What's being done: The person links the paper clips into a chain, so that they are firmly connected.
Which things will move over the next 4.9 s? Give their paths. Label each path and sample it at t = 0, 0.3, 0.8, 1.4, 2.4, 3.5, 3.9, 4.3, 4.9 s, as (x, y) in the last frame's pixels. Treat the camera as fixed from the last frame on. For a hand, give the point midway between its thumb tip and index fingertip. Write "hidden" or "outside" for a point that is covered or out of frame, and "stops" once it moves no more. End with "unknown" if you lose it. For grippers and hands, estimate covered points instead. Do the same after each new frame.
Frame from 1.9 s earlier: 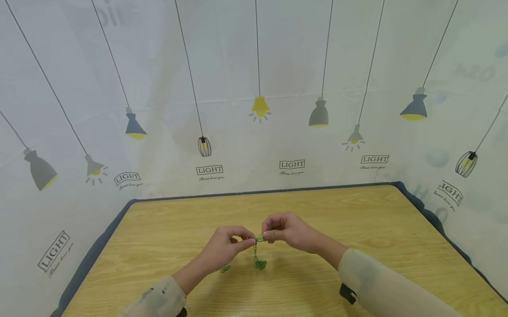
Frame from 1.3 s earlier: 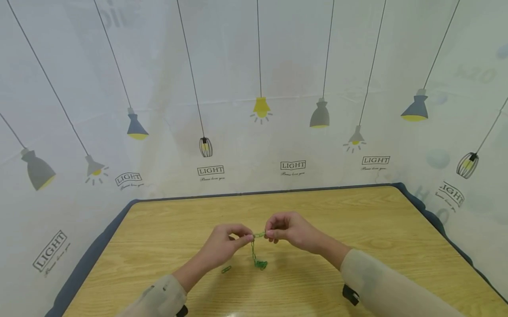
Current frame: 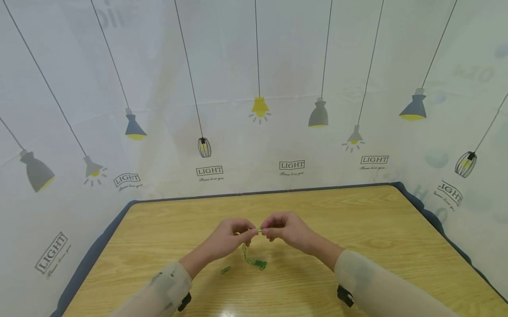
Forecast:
green paper clip chain: (251, 259) (253, 257) (252, 255) (248, 242) (249, 242) (254, 255) stops
green paper clip: (225, 269) (225, 269) (225, 269) (225, 269) hidden (272, 225) (270, 227) (272, 227) (276, 219)
right hand: (262, 227) (262, 227) (256, 241) (231, 264) (238, 274) (274, 220) (276, 216) (275, 217) (275, 212)

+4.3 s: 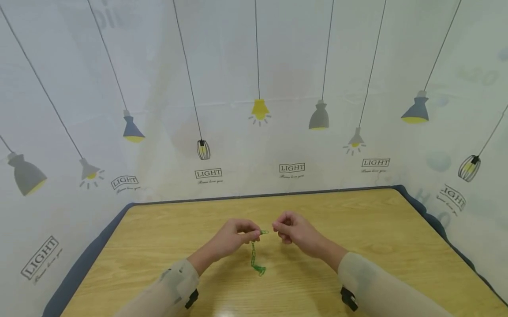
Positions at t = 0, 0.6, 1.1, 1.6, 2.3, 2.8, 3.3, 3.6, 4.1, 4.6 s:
green paper clip chain: (254, 259) (255, 258) (255, 259) (255, 258) (255, 259) (253, 257) (255, 252) (255, 238) (280, 229) (284, 223)
left hand: (262, 229) (262, 227) (263, 228) (263, 228) (262, 230) (261, 229) (262, 229) (260, 229) (261, 232) (250, 227)
right hand: (275, 221) (274, 216) (272, 220) (268, 223) (271, 225) (276, 225) (286, 212) (298, 205) (313, 195) (318, 198)

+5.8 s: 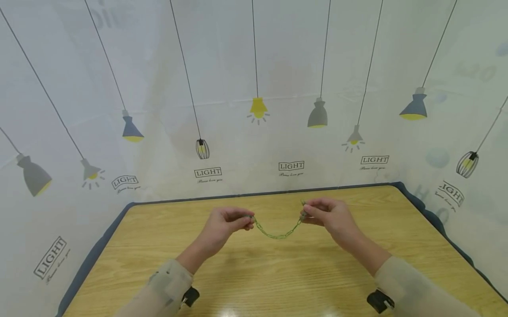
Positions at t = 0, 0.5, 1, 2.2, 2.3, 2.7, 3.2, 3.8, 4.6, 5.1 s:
green paper clip chain: (278, 236) (276, 245) (274, 248) (273, 241) (272, 241) (276, 237) (278, 244) (281, 266) (280, 253) (279, 238)
left hand: (253, 214) (262, 212) (270, 218) (270, 218) (269, 217) (268, 218) (272, 230) (272, 256) (271, 247) (269, 232)
right hand: (301, 205) (290, 207) (280, 211) (274, 218) (273, 219) (281, 221) (288, 229) (286, 257) (287, 244) (286, 232)

